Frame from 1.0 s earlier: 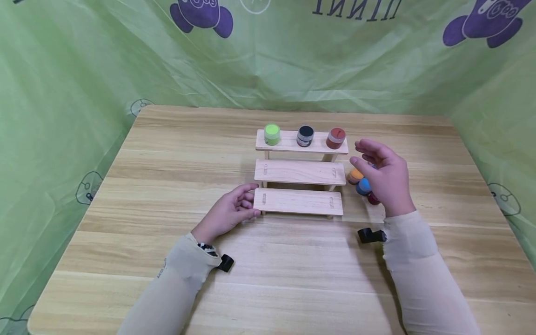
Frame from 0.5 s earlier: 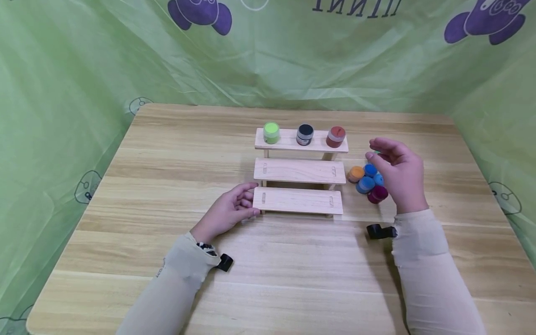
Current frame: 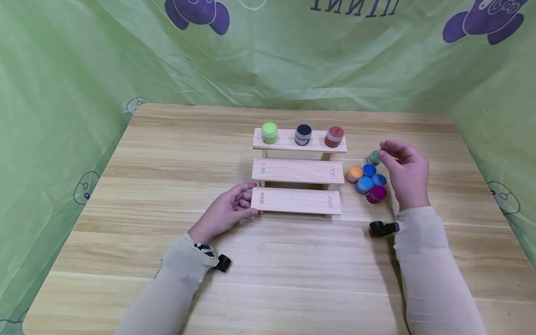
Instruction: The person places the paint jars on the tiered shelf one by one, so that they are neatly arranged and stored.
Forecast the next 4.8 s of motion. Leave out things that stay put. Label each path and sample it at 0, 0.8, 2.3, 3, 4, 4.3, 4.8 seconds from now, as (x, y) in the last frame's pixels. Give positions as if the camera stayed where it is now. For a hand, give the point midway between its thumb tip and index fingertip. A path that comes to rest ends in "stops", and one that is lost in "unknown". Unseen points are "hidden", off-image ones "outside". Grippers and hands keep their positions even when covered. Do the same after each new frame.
teal green paint jar: (374, 158) (375, 158) (381, 156) (384, 151) (375, 148) (374, 149) (364, 151)
right hand: (383, 145) (383, 150) (385, 151) (388, 147) (377, 144) (376, 145) (366, 147)

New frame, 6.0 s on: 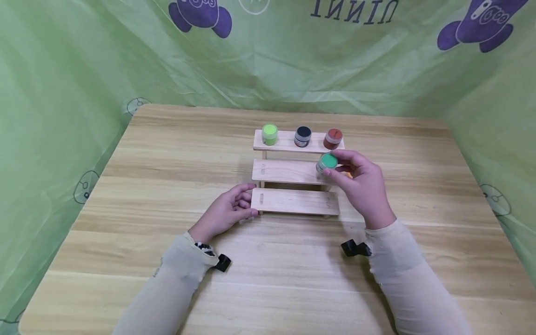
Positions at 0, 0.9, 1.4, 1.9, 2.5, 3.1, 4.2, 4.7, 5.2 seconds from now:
teal green paint jar: (327, 165) (290, 167) (278, 168) (273, 168) stops
right hand: (328, 161) (289, 164) (277, 165) (271, 165) (269, 165) (273, 165) (298, 168) (316, 164) (322, 169)

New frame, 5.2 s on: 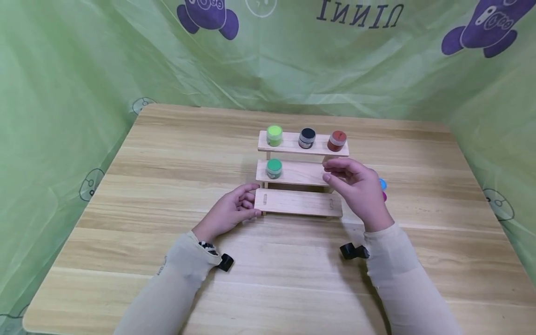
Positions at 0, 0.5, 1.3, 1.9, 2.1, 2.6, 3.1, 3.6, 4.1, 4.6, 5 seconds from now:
right hand: (326, 170) (347, 174) (369, 183) (381, 185) (382, 186) (385, 187) (382, 192) (380, 193) stops

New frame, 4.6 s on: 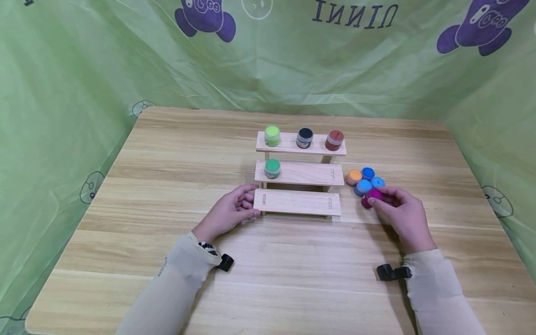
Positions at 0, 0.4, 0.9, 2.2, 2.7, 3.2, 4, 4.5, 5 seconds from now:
magenta paint jar: (372, 197) (371, 195) (369, 187) (339, 173) (328, 173) (318, 171) (311, 169) (308, 169) (305, 170)
right hand: (375, 192) (375, 190) (372, 182) (343, 168) (330, 168) (320, 166) (312, 165) (309, 165) (305, 164)

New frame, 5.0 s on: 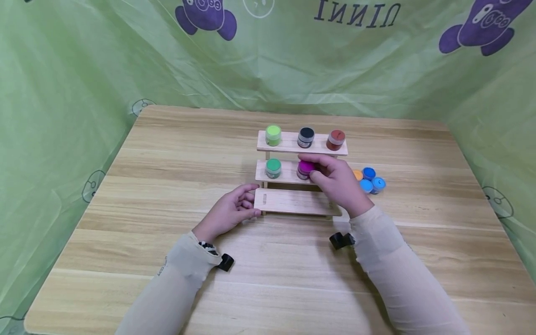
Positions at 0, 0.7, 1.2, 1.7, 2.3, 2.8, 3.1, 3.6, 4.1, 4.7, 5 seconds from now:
right hand: (305, 164) (315, 165) (328, 167) (346, 170) (364, 172) (379, 171) (383, 172) (381, 175) (381, 177) stops

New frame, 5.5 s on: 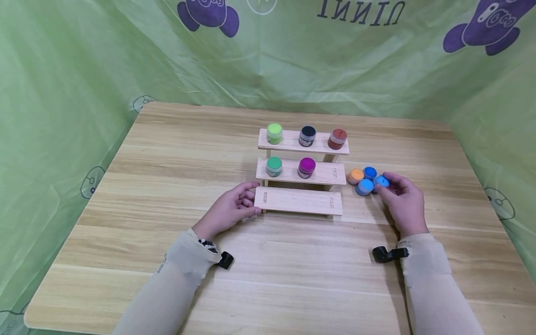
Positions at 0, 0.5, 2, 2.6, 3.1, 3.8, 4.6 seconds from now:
light blue paint jar: (381, 183) (381, 184) (369, 179) (358, 173) (349, 171) (339, 169) (338, 169)
right hand: (382, 179) (382, 180) (369, 175) (356, 169) (346, 167) (336, 164) (334, 164)

